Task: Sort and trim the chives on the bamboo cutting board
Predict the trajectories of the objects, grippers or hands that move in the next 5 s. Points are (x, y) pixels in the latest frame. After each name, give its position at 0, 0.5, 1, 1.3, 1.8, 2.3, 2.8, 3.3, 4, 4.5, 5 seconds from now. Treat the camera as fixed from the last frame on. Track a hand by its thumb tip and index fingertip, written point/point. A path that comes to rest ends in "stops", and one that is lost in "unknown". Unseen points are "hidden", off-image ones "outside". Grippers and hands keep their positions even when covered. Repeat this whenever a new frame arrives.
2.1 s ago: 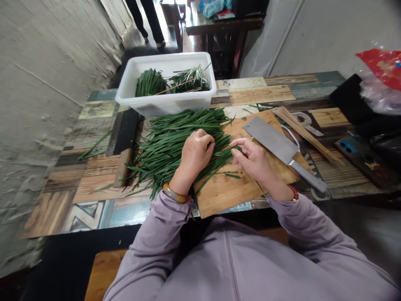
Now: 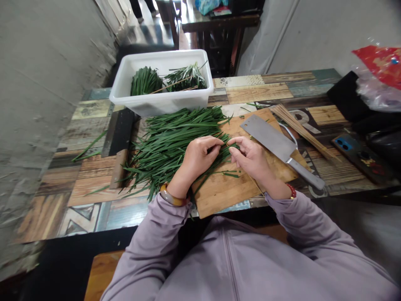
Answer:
left hand: (218, 146)/(225, 147) (217, 146)/(225, 145) (217, 146)/(225, 145) (219, 145)/(223, 145) (222, 147)/(225, 149) (218, 147)/(225, 147) (221, 149)/(225, 149) (215, 146)/(215, 144) (210, 144)/(214, 144) (216, 145)/(219, 144) (216, 146)/(221, 147)
right hand: (229, 149)/(227, 145) (229, 149)/(227, 146) (230, 149)/(227, 146) (229, 149)/(227, 145) (229, 149)/(230, 135) (229, 149)/(231, 143) (228, 150)/(230, 145) (228, 151)/(229, 148) stops

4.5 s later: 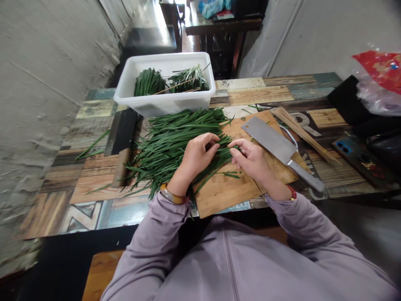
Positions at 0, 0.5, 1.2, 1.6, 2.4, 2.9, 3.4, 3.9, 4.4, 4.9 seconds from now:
left hand: (218, 145)/(220, 145) (218, 146)/(222, 148) (219, 147)/(224, 148) (219, 148)/(225, 149) (220, 149)/(227, 150) (212, 143)/(215, 144) (212, 146)/(213, 148) (214, 143)/(218, 141) (217, 144)/(220, 145) (217, 144)/(219, 146)

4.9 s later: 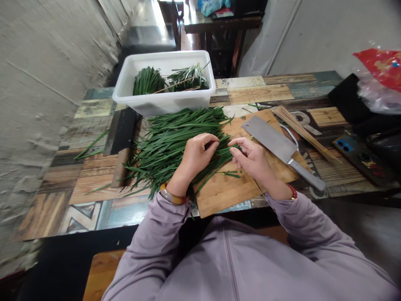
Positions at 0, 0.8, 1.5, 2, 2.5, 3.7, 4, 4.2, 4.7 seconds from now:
left hand: (217, 143)/(220, 145) (220, 146)/(225, 148) (221, 146)/(226, 148) (221, 147)/(226, 150) (221, 148)/(226, 151) (211, 145)/(216, 143) (216, 144)/(219, 146) (216, 145)/(218, 149) (218, 146)/(223, 148)
right hand: (230, 149)/(229, 147) (230, 149)/(229, 147) (230, 149)/(229, 147) (230, 150)/(229, 139) (230, 150)/(230, 146) stops

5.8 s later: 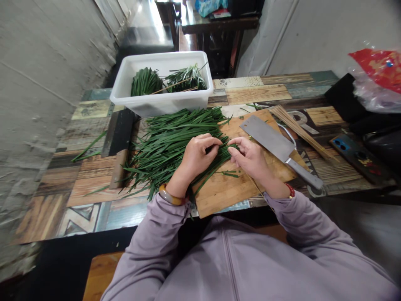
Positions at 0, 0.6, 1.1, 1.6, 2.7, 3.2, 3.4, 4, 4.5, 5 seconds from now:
small bunch of green chives: (214, 164) (214, 164) (214, 165) (215, 164) (203, 175) (180, 198) (176, 198) (180, 179) (185, 171) (188, 182)
thin bamboo skewer: (244, 170) (244, 170) (244, 170) (244, 170) hidden hidden hidden (249, 181) (250, 173) (248, 174)
left hand: (216, 146)/(223, 147) (218, 145)/(223, 148) (221, 145)/(223, 148) (221, 145)/(223, 148) (225, 149)/(225, 147) (204, 172)/(201, 157) (193, 177)/(191, 156) (168, 136)/(167, 123) (172, 125)/(173, 124) (207, 162)/(203, 160)
right hand: (228, 149)/(227, 147) (228, 149)/(227, 147) (228, 149)/(227, 135) (228, 149)/(225, 141) (226, 151)/(222, 144) (202, 160)/(194, 124) (196, 160)/(191, 132) (203, 149)/(200, 136) (207, 141)/(206, 130) (210, 149)/(202, 134)

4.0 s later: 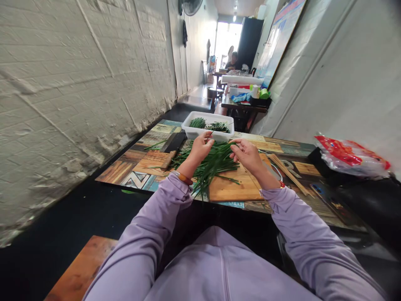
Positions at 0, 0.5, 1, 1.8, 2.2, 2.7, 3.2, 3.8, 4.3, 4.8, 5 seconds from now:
small bunch of green chives: (214, 161) (216, 159) (217, 164) (216, 168) (214, 167) (219, 165) (222, 165) (224, 162) (225, 161) (232, 155) (228, 152)
thin bamboo skewer: (247, 170) (248, 168) (247, 169) (229, 156) (227, 151) (229, 153) (231, 153) (232, 153) (233, 153) (240, 150) (246, 148)
left hand: (216, 141)/(216, 137) (215, 140)/(216, 139) (231, 152)/(227, 155) (230, 152)/(226, 159) (227, 148)/(223, 155) (231, 148)/(227, 156) (235, 150)/(231, 159) (235, 147)/(231, 152) (237, 148)/(231, 153) (241, 161)/(235, 161) (219, 160)/(215, 160)
right hand: (230, 146)/(228, 145) (232, 145)/(231, 144) (232, 149)/(229, 146) (233, 158)/(227, 157) (230, 153)/(225, 152) (233, 154)/(228, 154) (234, 154)/(230, 156) (234, 154)/(231, 156) (236, 153)/(232, 157) (241, 151)/(237, 154) (248, 147)/(243, 149)

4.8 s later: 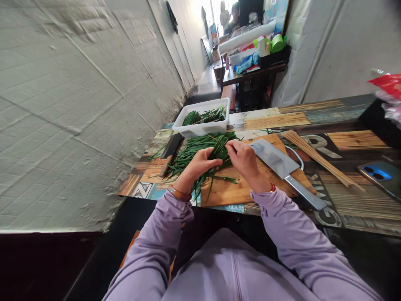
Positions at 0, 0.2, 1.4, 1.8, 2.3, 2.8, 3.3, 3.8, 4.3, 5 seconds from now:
small bunch of green chives: (216, 153) (214, 149) (216, 146) (215, 144) (216, 147) (215, 144) (216, 142) (201, 163) (216, 187) (211, 194)
thin bamboo skewer: (227, 144) (235, 139) (236, 135) (237, 137) (234, 139) (232, 144) (237, 147) (217, 155) (250, 198) (245, 203)
left hand: (225, 161)/(220, 160) (206, 160)/(202, 161) (209, 146)/(210, 147) (197, 147)/(198, 143) (219, 141)/(222, 140) (227, 144)/(229, 141) (227, 145)/(223, 150) (213, 163)/(208, 171) (221, 169)/(220, 169) (201, 169)/(205, 171)
right hand: (228, 144)/(225, 149) (236, 137)/(233, 141) (237, 135)/(236, 138) (238, 135)/(238, 137) (234, 138)/(235, 141) (232, 139)/(234, 143) (236, 141)/(236, 133) (215, 157)/(217, 149) (231, 163)/(232, 168) (221, 174)/(224, 175)

